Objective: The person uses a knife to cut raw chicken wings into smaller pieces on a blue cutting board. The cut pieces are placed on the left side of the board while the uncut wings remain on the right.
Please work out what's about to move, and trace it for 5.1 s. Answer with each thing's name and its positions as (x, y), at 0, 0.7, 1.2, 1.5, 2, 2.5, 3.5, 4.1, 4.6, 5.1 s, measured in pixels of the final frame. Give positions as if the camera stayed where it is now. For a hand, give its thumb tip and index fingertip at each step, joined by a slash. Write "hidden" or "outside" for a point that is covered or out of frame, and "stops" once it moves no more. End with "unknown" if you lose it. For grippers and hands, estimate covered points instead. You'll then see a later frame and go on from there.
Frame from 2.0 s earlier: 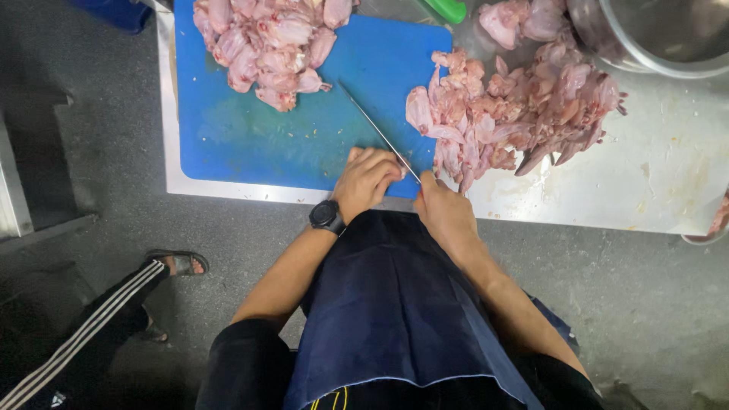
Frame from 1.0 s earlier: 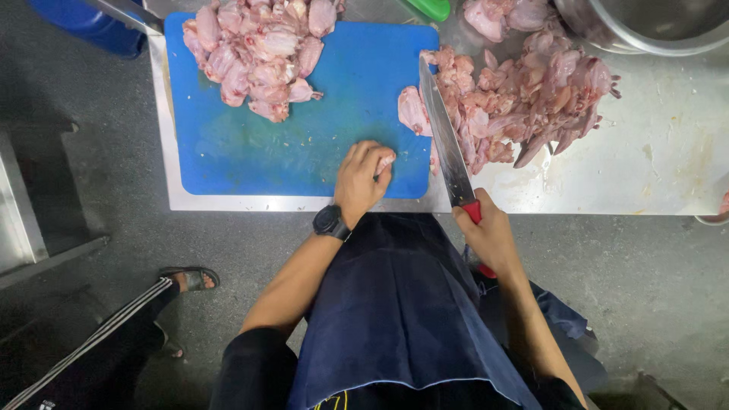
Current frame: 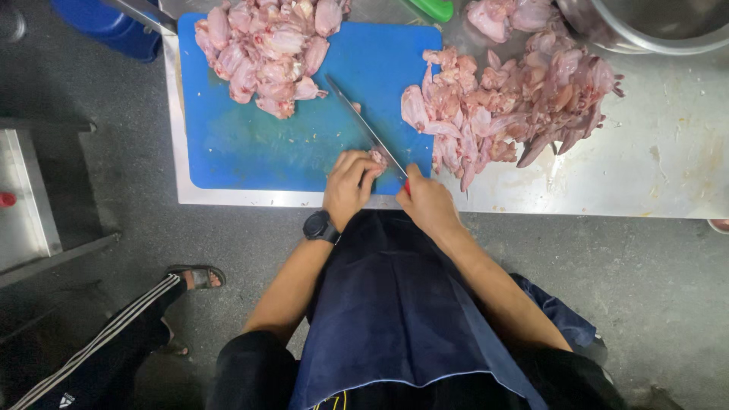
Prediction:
red-handled knife: (382, 146) (431, 166) (382, 143) (430, 212) (481, 170) (501, 158) (435, 185) (395, 147) (398, 142) (481, 162)
raw chicken drumette: (375, 159) (372, 164) (376, 173) (356, 161) (252, 127) stops
raw chicken wing flat: (413, 107) (413, 107) (413, 107) (413, 107) (413, 107) (426, 121) (395, 160) (381, 162) (384, 159) (362, 155)
left hand: (378, 172)/(376, 169) (372, 168)/(366, 151) (383, 175)/(376, 162) (361, 161)/(354, 151) (315, 122)/(298, 98) (424, 141)/(429, 120) (385, 172)/(384, 158) (379, 170)/(380, 164) (378, 167)/(376, 161) (363, 162)/(356, 138)
right hand: (405, 193)/(415, 184) (443, 204)/(454, 191) (399, 188)/(410, 179) (448, 247)/(458, 236) (472, 202)/(478, 202) (480, 193)/(483, 194) (439, 212)/(438, 207) (404, 174)/(415, 166) (406, 179)/(417, 175) (471, 190)/(477, 190)

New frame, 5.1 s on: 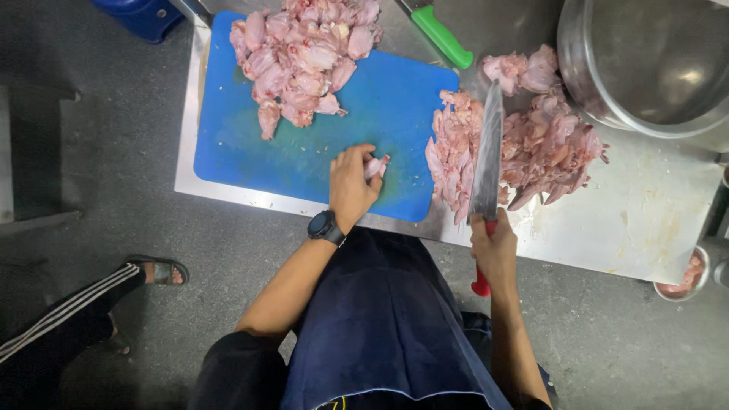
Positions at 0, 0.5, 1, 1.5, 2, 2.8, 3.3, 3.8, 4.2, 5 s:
red-handled knife: (485, 191) (464, 190) (457, 210) (436, 220) (423, 234) (456, 194) (454, 195) (442, 192) (414, 186) (406, 178)
raw chicken wing flat: (375, 167) (362, 182) (315, 153) hidden hidden hidden hidden hidden hidden hidden
raw chicken wing with tip: (503, 71) (503, 71) (503, 71) (503, 71) (479, 95) (365, 161) (363, 163) (387, 164) (388, 165) (379, 167)
left hand: (375, 174)/(371, 150) (349, 174)/(386, 154) (321, 148)/(320, 129) (352, 94)/(340, 63) (489, 87)/(482, 76) (382, 190)/(382, 175) (379, 186)/(383, 184) (401, 190)/(403, 182) (395, 179)/(393, 172) (373, 173)/(374, 165)
right hand: (473, 217)/(477, 217) (454, 217)/(454, 218) (457, 234)/(462, 235) (443, 245)/(452, 241) (429, 260)/(437, 254) (450, 222)/(452, 225) (450, 224)/(450, 225) (435, 222)/(441, 217) (417, 222)/(427, 216) (413, 212)/(425, 207)

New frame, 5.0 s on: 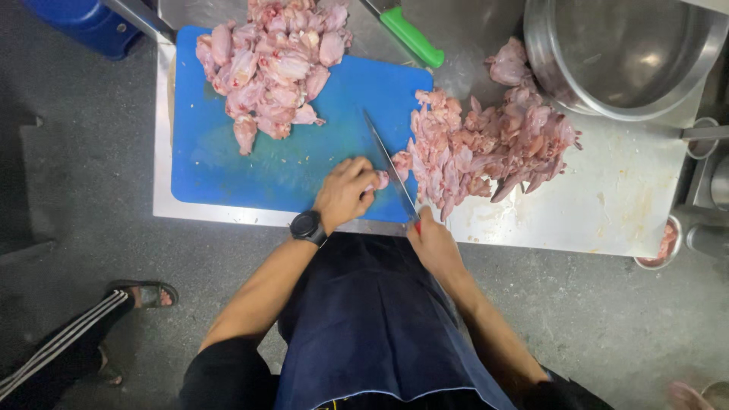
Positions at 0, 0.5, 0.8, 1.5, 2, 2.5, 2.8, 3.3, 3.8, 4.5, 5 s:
red-handled knife: (402, 188) (407, 193) (399, 172) (473, 203) (430, 206) (410, 164) (413, 174) (465, 208) (450, 208) (424, 202) (439, 238)
raw chicken wing with tip: (376, 180) (382, 196) (375, 194) (325, 162) stops
raw chicken drumette: (401, 164) (401, 164) (401, 164) (414, 169) (404, 180) (404, 179) (404, 181) (386, 172) (403, 190) (400, 193) (408, 189)
left hand: (371, 188)/(372, 180) (366, 200)/(371, 191) (352, 197)/(358, 187) (419, 179)/(414, 165) (413, 190)/(409, 174) (406, 187)/(405, 180) (404, 186)/(403, 181) (387, 174)/(392, 170) (409, 196)/(410, 180) (411, 198)/(409, 192) (412, 199)/(411, 196)
right hand: (412, 221)/(423, 215) (415, 222)/(427, 215) (408, 202)/(418, 194) (460, 234)/(464, 237) (435, 238)/(446, 238) (424, 209)/(432, 202) (428, 209)/(437, 202) (472, 237)/(481, 238) (450, 236)/(456, 235) (433, 229)/(440, 217) (449, 267)/(457, 258)

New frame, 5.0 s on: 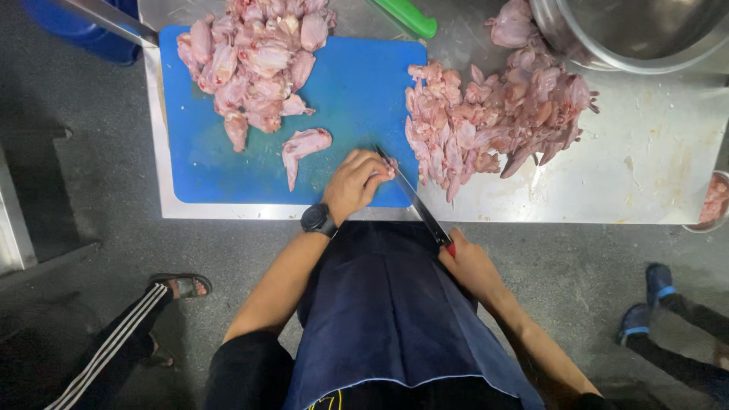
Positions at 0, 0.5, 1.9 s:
red-handled knife: (427, 216) (445, 169) (437, 174)
raw chicken drumette: (386, 169) (392, 189) hidden
left hand: (387, 179)/(385, 176) (391, 203)/(386, 198) (318, 152)/(309, 130)
right hand: (439, 246)/(447, 236) (446, 203)/(456, 193) (437, 201)/(442, 203)

